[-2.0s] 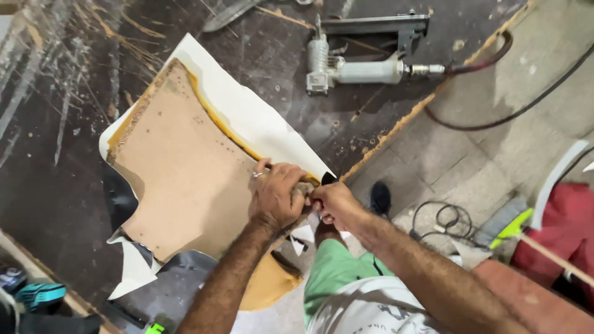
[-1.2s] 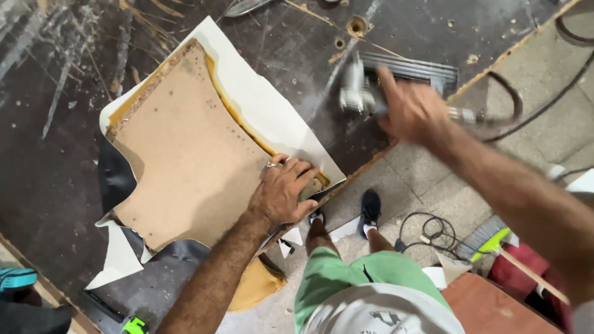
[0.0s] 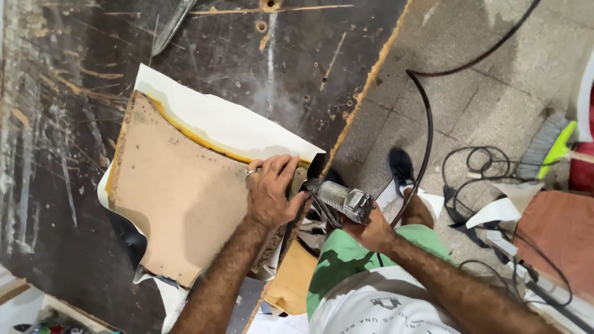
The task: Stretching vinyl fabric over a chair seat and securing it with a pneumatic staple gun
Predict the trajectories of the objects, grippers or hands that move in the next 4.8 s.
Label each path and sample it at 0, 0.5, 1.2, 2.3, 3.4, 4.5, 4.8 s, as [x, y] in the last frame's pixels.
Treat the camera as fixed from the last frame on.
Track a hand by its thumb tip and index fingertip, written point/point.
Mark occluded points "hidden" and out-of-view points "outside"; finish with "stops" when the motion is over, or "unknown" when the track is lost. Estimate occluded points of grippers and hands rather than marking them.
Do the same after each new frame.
pneumatic staple gun: [342, 200] [339, 205] [365, 160] [321, 54] [334, 5] [346, 8] [322, 3]
wooden chair seat with foam: [186, 190] [184, 194] [177, 199] [198, 204] stops
left hand: [304, 195]/[299, 158] [300, 197]/[297, 159] [304, 196]/[297, 160] [341, 67]/[358, 68] [393, 3]/outside [386, 16]/[357, 7] [379, 30]/outside
right hand: [335, 216]/[334, 207] [339, 224]/[341, 220] [363, 186]/[371, 187] [363, 72]/[357, 63] outside outside outside

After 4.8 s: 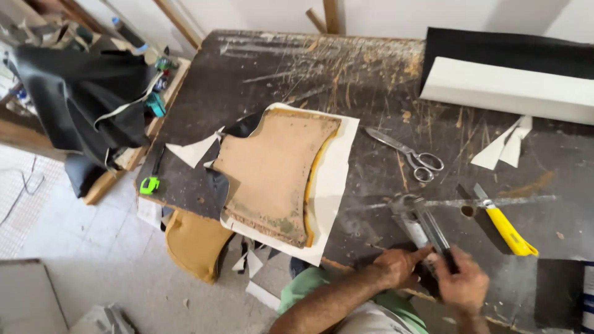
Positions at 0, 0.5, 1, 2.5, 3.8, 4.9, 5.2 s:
pneumatic staple gun: [422, 237] [444, 225] [444, 225] [407, 253] [282, 267] [275, 264] [321, 281]
wooden chair seat with foam: [274, 174] [275, 164] [274, 157] [280, 157] [281, 176] [279, 175] [279, 169]
left hand: [414, 279]/[431, 248] [302, 220]/[302, 207] [305, 230]/[314, 202] [289, 244]/[308, 231] [286, 242]/[309, 231] [278, 235]/[310, 229] [293, 222]/[309, 216]
right hand: [436, 258]/[450, 250] [346, 294]/[345, 294] [292, 259]/[284, 268] [386, 256]/[403, 253] [268, 265]/[271, 268] [262, 269]/[277, 264] [305, 282]/[325, 285]

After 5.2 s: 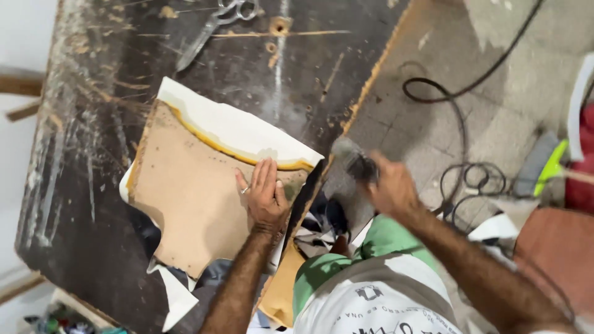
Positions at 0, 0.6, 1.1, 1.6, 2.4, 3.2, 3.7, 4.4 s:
pneumatic staple gun: [355, 160] [307, 67] [307, 67] [307, 67] [307, 67] [343, 99] [337, 219] [326, 219]
wooden chair seat with foam: [204, 190] [201, 195] [213, 199] [216, 192] [218, 197] [213, 194] [220, 193] [220, 194]
left hand: [280, 183]/[276, 162] [276, 186]/[278, 182] [285, 189]/[271, 163] [286, 194]/[275, 169] [294, 220]/[280, 175] [299, 212]/[281, 175] stops
right hand: [354, 180]/[362, 156] [296, 230]/[310, 232] [297, 208]/[301, 215] [293, 209]/[301, 219] [295, 214]/[304, 223] [349, 128]/[344, 97] [345, 235]/[336, 211] [335, 231]/[323, 211]

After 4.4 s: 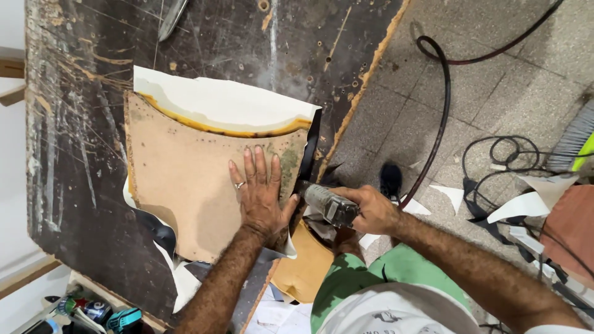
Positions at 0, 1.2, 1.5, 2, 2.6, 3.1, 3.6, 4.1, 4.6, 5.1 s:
pneumatic staple gun: [329, 204] [267, 128] [303, 161] [343, 252] [340, 242] [338, 250] [330, 258] [321, 260] [371, 269] [375, 62]
wooden chair seat with foam: [212, 178] [200, 193] [209, 186] [231, 196] [238, 199] [237, 201] [234, 202] [230, 202] [226, 198] [212, 179]
black vinyl cover with white backing: [225, 104] [209, 111] [233, 115] [262, 121] [271, 125] [272, 131] [271, 135] [268, 133] [256, 128] [189, 95]
left hand: [297, 198]/[277, 156] [298, 196]/[275, 157] [308, 220]/[297, 179] [310, 223]/[301, 184] [309, 222]/[299, 184] [305, 227]/[299, 187] [287, 218]/[298, 188] [283, 214]/[296, 189] [307, 240]/[288, 201] [309, 174]/[274, 151]
right hand: [340, 217]/[327, 194] [295, 149]/[304, 138] [328, 183]/[336, 171] [340, 257]/[341, 229] [332, 246]/[333, 229] [333, 251]/[334, 231] [326, 256]/[326, 239] [320, 257]/[321, 245] [376, 277]/[379, 254] [371, 80]/[350, 45]

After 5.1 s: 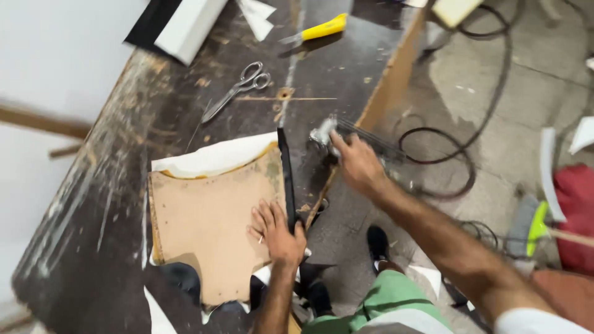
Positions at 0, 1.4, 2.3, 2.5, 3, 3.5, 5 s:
pneumatic staple gun: [348, 144] [326, 111] [326, 111] [323, 109] [333, 259] [323, 264] [303, 292]
black vinyl cover with white backing: [218, 156] [217, 162] [210, 164] [214, 163] [216, 159] [223, 159] [246, 160]
left hand: [299, 225]/[274, 203] [276, 224]/[245, 211] [299, 258]/[271, 225] [297, 260]/[270, 227] [295, 265]/[268, 228] [293, 267]/[267, 227] [272, 272]/[268, 275]
right hand: [346, 154]/[332, 133] [298, 261]/[317, 270] [307, 197]/[305, 184] [318, 140]/[305, 108] [344, 279]/[337, 253] [325, 271]/[318, 255] [302, 300]/[299, 278]

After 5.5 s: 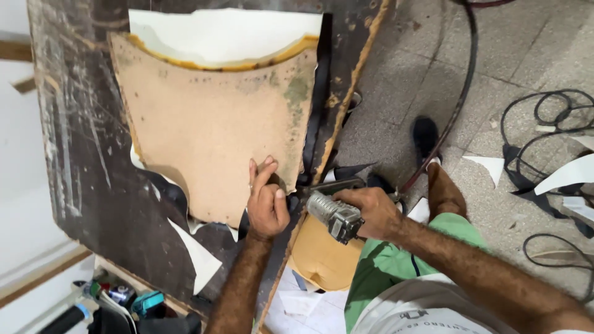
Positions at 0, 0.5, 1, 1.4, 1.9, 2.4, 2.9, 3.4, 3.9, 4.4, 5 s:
pneumatic staple gun: [332, 213] [356, 195] [348, 184] [347, 185] [341, 188] [340, 195] [335, 203] [336, 183] [387, 172] [388, 149] [378, 164]
wooden chair seat with foam: [221, 130] [222, 130] [219, 127] [218, 127] [217, 125] [218, 125] [217, 125] [212, 128] [211, 123] [204, 116] [197, 115]
black vinyl cover with white backing: [225, 35] [227, 34] [227, 31] [226, 31] [225, 32] [225, 33] [222, 29] [216, 33] [191, 28] [163, 33] [160, 30]
left hand: [281, 188]/[283, 188] [313, 177]/[281, 150] [304, 168]/[280, 142] [302, 168]/[279, 143] [296, 171]/[279, 144] [280, 179]/[280, 147] [278, 179]/[280, 147] [279, 178]/[278, 146] [279, 146]/[270, 117] [326, 197]/[297, 170] [301, 158]/[295, 163]
right hand: [335, 218]/[332, 198] [355, 207]/[349, 176] [349, 194]/[343, 167] [351, 195]/[345, 169] [343, 197]/[339, 174] [342, 200]/[336, 179] [338, 211]/[336, 189] [344, 189]/[339, 168] [399, 183]/[389, 158] [406, 161]/[391, 137] [394, 175]/[380, 152]

